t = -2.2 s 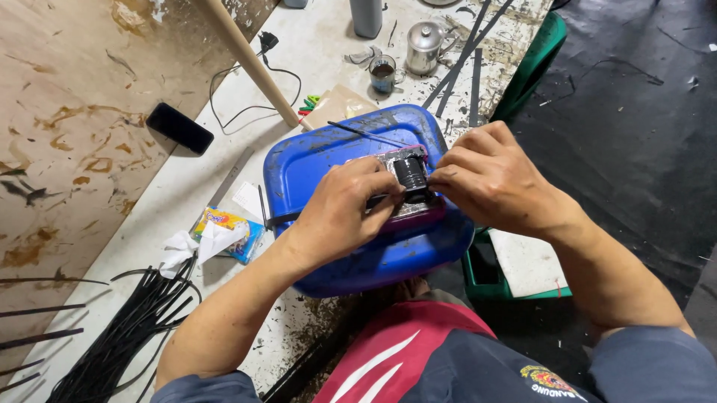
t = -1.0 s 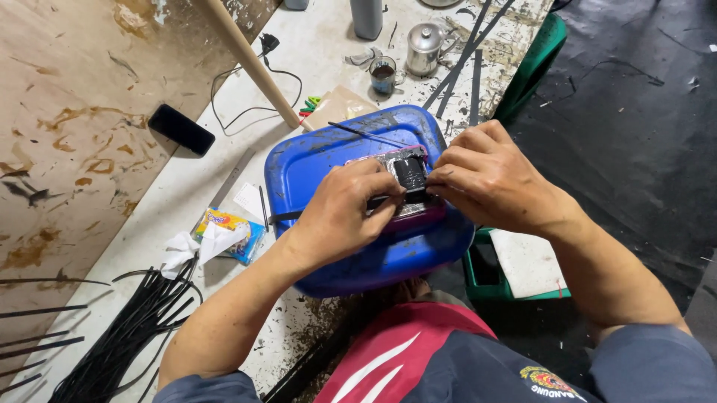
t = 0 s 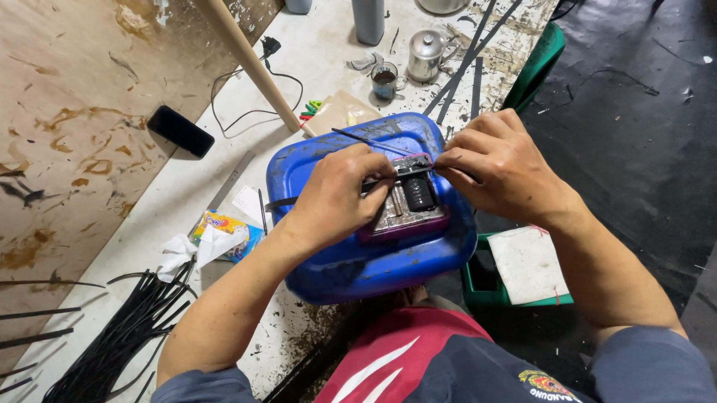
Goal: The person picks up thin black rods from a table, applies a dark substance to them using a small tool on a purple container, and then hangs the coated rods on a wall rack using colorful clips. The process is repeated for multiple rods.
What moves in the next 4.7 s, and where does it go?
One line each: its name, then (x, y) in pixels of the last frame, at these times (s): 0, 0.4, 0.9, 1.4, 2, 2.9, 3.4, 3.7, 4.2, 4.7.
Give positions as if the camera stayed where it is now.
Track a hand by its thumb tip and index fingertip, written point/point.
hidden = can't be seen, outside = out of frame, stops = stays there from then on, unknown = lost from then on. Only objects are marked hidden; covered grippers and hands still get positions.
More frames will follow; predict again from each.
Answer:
thin black flexible strip: (409, 175) (405, 176) (401, 179) (396, 179) (395, 184) (404, 182) stops
left hand: (389, 185)/(391, 181) (389, 186)/(393, 181) (394, 190)/(394, 180) (380, 251)/(396, 145) (376, 196)/(373, 188) (381, 195)/(388, 192) stops
right hand: (436, 164)/(441, 163) (420, 167)/(425, 169) (421, 167)/(423, 170) (417, 170)/(418, 170) (409, 171)/(415, 174) (437, 168)/(444, 171) (445, 169)/(452, 171) (415, 176)/(421, 177) (432, 175)/(439, 174) (438, 174)/(443, 175)

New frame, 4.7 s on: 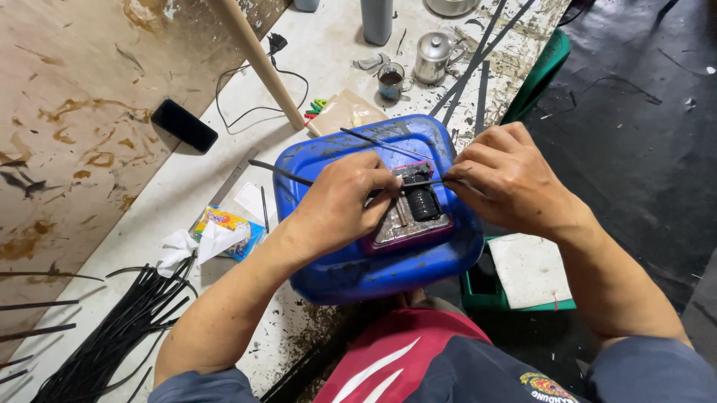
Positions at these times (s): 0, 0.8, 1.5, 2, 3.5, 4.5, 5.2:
right hand: (447, 178)/(452, 179) (420, 180)/(426, 178) (421, 179)/(428, 177) (423, 180)/(431, 178) (422, 180)/(426, 181) (433, 174)/(441, 175) (428, 170)/(436, 170)

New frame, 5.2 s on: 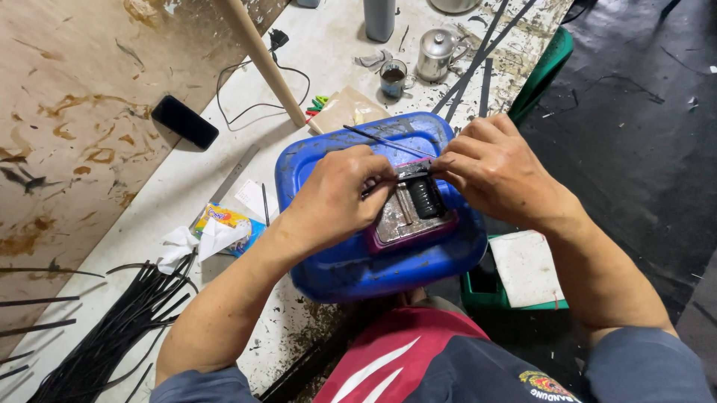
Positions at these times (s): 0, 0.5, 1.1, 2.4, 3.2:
thin black flexible strip: (416, 177) (415, 175) (426, 172) (479, 157) (533, 195)
left hand: (386, 185)/(392, 183) (390, 185)/(398, 184) (389, 184)/(407, 190) (431, 173)/(433, 155) (482, 213)/(459, 229)
right hand: (433, 169)/(440, 169) (426, 168)/(432, 169) (451, 162)/(454, 168) (494, 145)/(497, 148) (539, 191)/(555, 192)

